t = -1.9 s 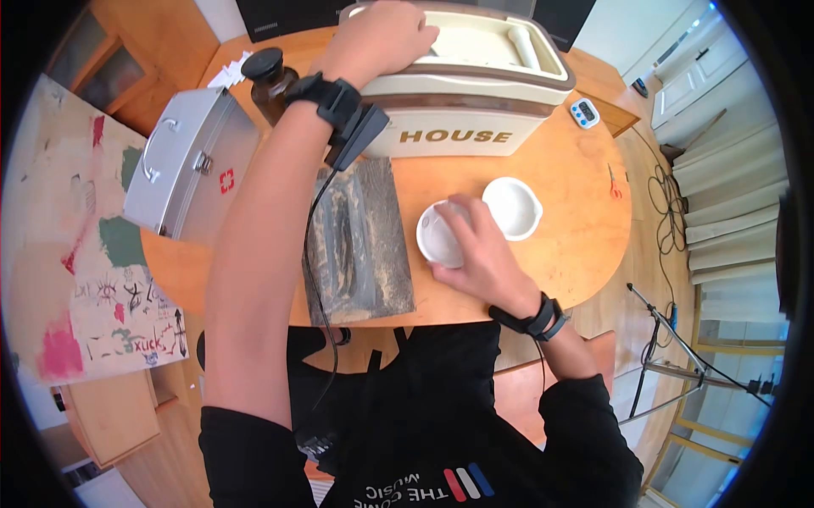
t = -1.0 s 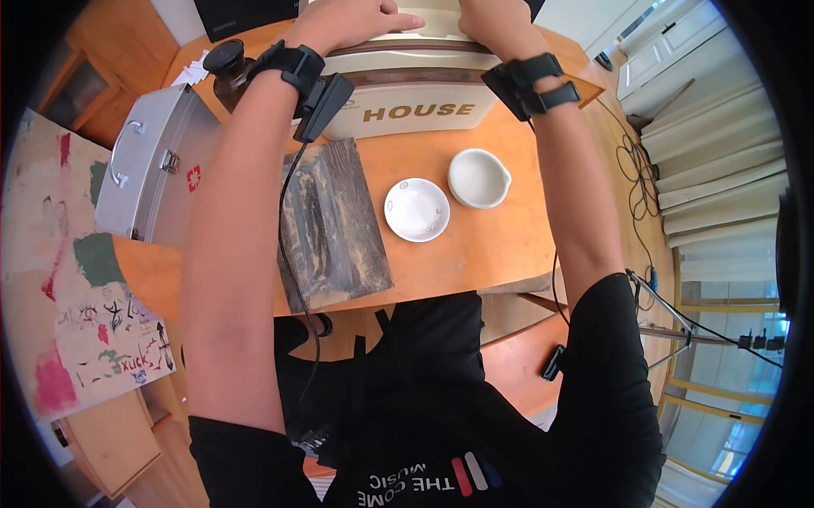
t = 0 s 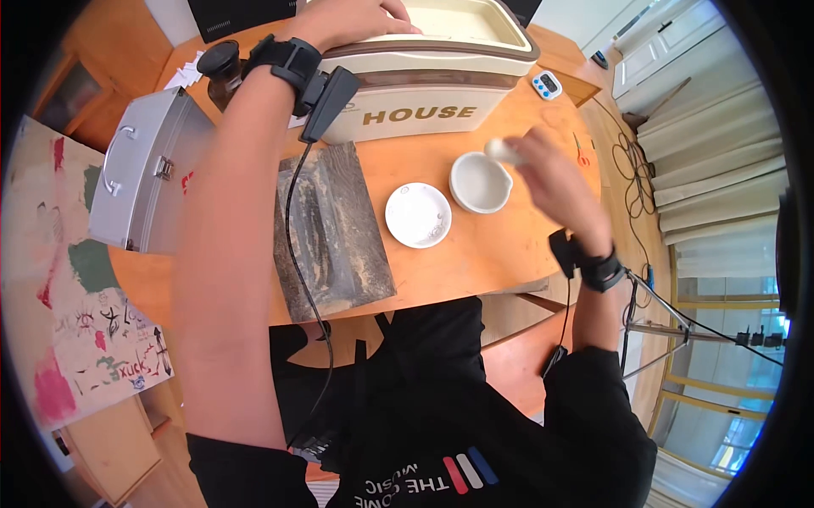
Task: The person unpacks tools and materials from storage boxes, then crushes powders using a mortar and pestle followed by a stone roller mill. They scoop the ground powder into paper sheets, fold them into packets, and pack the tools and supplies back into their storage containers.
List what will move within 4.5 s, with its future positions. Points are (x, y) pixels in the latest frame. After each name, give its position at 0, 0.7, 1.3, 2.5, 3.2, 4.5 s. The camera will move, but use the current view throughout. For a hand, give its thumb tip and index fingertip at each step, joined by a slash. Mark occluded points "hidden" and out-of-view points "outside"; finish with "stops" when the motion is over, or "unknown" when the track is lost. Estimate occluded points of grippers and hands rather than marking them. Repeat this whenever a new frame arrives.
white ceramic pestle: (507, 152) (491, 185) stops
stone roller wheel with wooden axle: hidden hidden (389, 27) (349, 28) (395, 3) (391, 164)
left hand: (417, 27)/(388, 30) (408, 14)/(392, 23) outside/(386, 5) outside outside (375, 1)/outside
right hand: (523, 165)/(509, 146) (411, 25)/(433, 24) (445, 30)/(450, 38) (384, 12)/(380, 13) outside (420, 27)/(450, 38)

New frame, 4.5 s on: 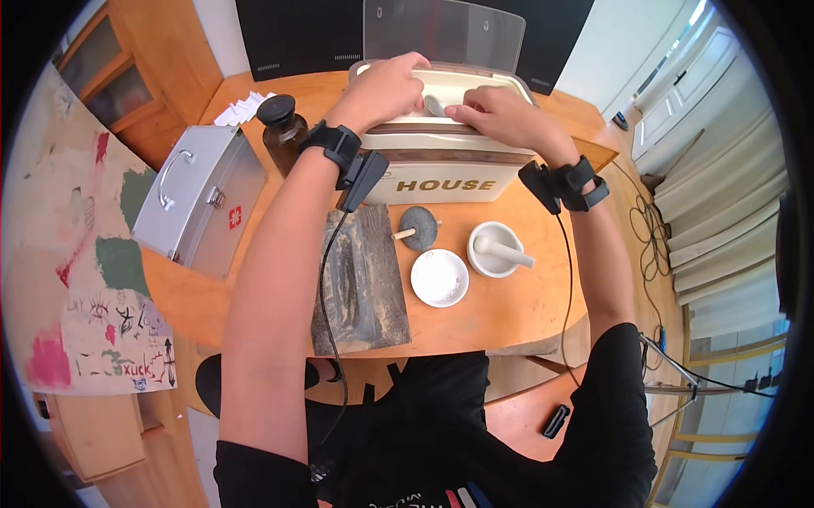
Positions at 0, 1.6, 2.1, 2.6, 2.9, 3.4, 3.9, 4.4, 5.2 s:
white ceramic pestle: (504, 253) (504, 253) (504, 253) (484, 255) (471, 257) (443, 287) (450, 287) stops
metal spoon and small brush bunch: (448, 110) hidden hidden (465, 283) stops

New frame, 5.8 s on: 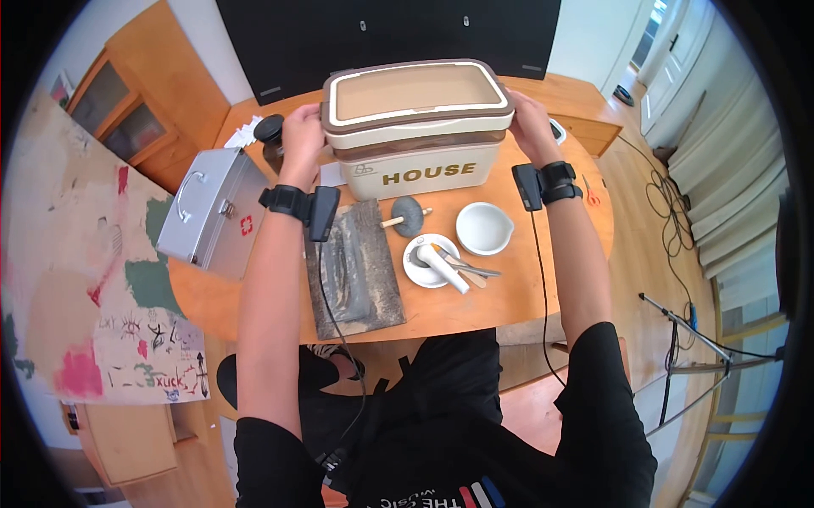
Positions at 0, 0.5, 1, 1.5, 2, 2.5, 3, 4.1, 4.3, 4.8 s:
small white dish: (431, 260) (431, 260) (431, 260) (431, 260) (431, 260) (429, 256) (426, 252) (427, 241) stops
storage box top tray with clear hinged lid: (416, 97) (416, 98) (415, 96) (415, 94) (410, 98) (606, 190) (552, 325) (489, 314) (484, 306) (485, 305)
left hand: (314, 111)/(327, 109) (320, 96)/(333, 105) (315, 107)/(329, 114) (318, 106)/(327, 112) (331, 77)/(349, 87) (455, 253)/(454, 217) (441, 272)/(452, 255) (441, 303)/(455, 268) (444, 362)/(469, 309) (431, 362)/(446, 289)
right hand: (508, 90)/(492, 90) (503, 94)/(494, 92) (503, 92)/(494, 93) (505, 89)/(496, 89) (509, 68)/(483, 76) (669, 192)/(660, 176) (619, 313)/(612, 291) (566, 294)/(565, 287) (567, 294)/(566, 289) (562, 263)/(571, 242)

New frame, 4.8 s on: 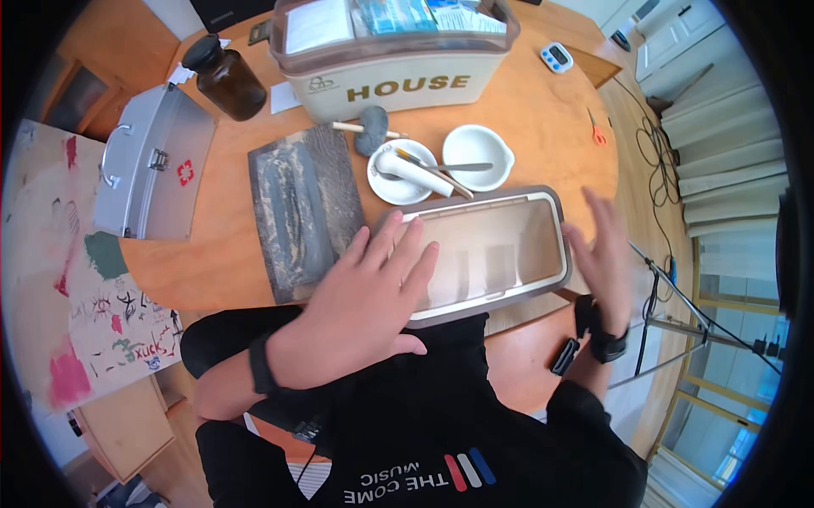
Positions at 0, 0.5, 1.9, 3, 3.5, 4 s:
white gauze packet: (318, 25) (318, 25) outside (510, 95) stops
teal plastic packet: (394, 15) (394, 15) (394, 15) outside (561, 23) (538, 97)
left hand: (414, 336)/(432, 245) (348, 11)/outside outside outside outside/(422, 1) (470, 23)/(438, 6)
right hand: (575, 215)/(587, 190) outside outside outside (573, 24)/(570, 11) (548, 89)/(558, 83)

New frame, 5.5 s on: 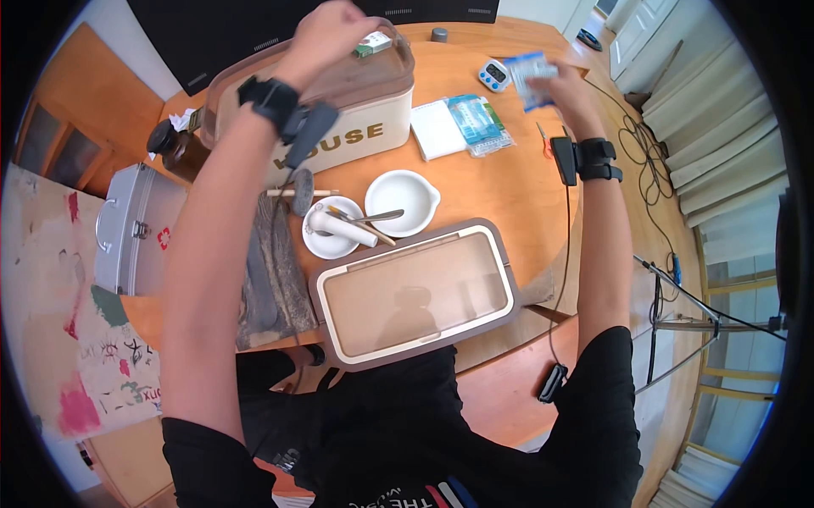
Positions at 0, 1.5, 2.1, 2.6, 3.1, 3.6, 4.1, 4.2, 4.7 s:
storage box top tray with clear hinged lid: (413, 293) (413, 293) (413, 293) (413, 293) (416, 297) (412, 301) (417, 315) (420, 322) (247, 52)
blue and white printed packet: (530, 80) (508, 130) stops
small green and white packet: (373, 43) (517, 127) (533, 114) (527, 112) stops
left hand: (375, 24)/(362, 25) (487, 169)/(489, 118) (260, 251)/(264, 212) (264, 350)/(261, 335) (307, 379)/(298, 374) (348, 383)/(331, 362) (355, 396)/(317, 326) (353, 409)/(311, 332) (160, 103)/(175, 102)
right hand: (527, 76)/(529, 66) (525, 132)/(527, 123) (545, 109)/(550, 111) (524, 239)/(517, 237) (522, 244)/(514, 244) (511, 271)/(515, 252) (523, 282)/(528, 259) (531, 291)/(534, 267) (421, 0)/outside

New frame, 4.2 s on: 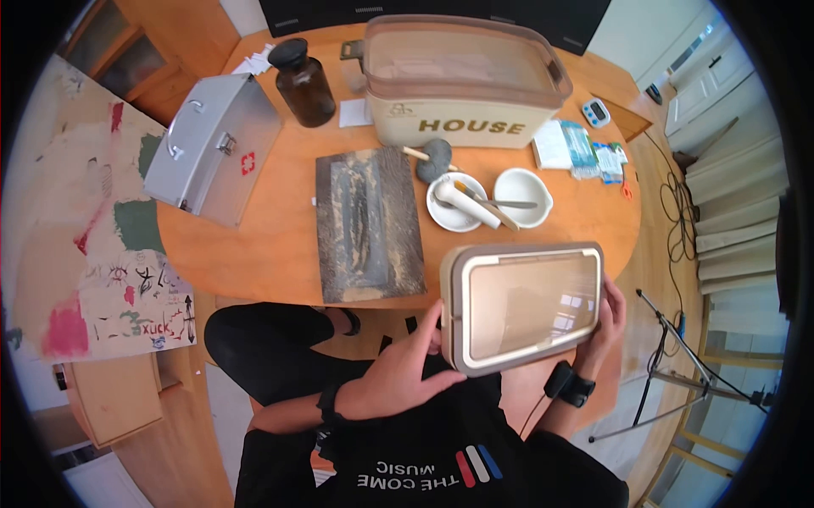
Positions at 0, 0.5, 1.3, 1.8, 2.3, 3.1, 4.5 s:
storage box top tray with clear hinged lid: (528, 306) (497, 22) (465, 41) stops
left hand: (460, 378)/(437, 296) (411, 10)/(378, 19) (376, 31)/(351, 36) (381, 33)/(366, 42) (194, 162)/(168, 130) (200, 171)/(165, 133) (102, 136)/(115, 137)
right hand: (603, 301)/(607, 282) (616, 57)/(622, 46) (561, 49)/(559, 46) (561, 49)/(549, 51) (206, 153)/(235, 163) (225, 141)/(238, 147) (235, 105)/(217, 104)

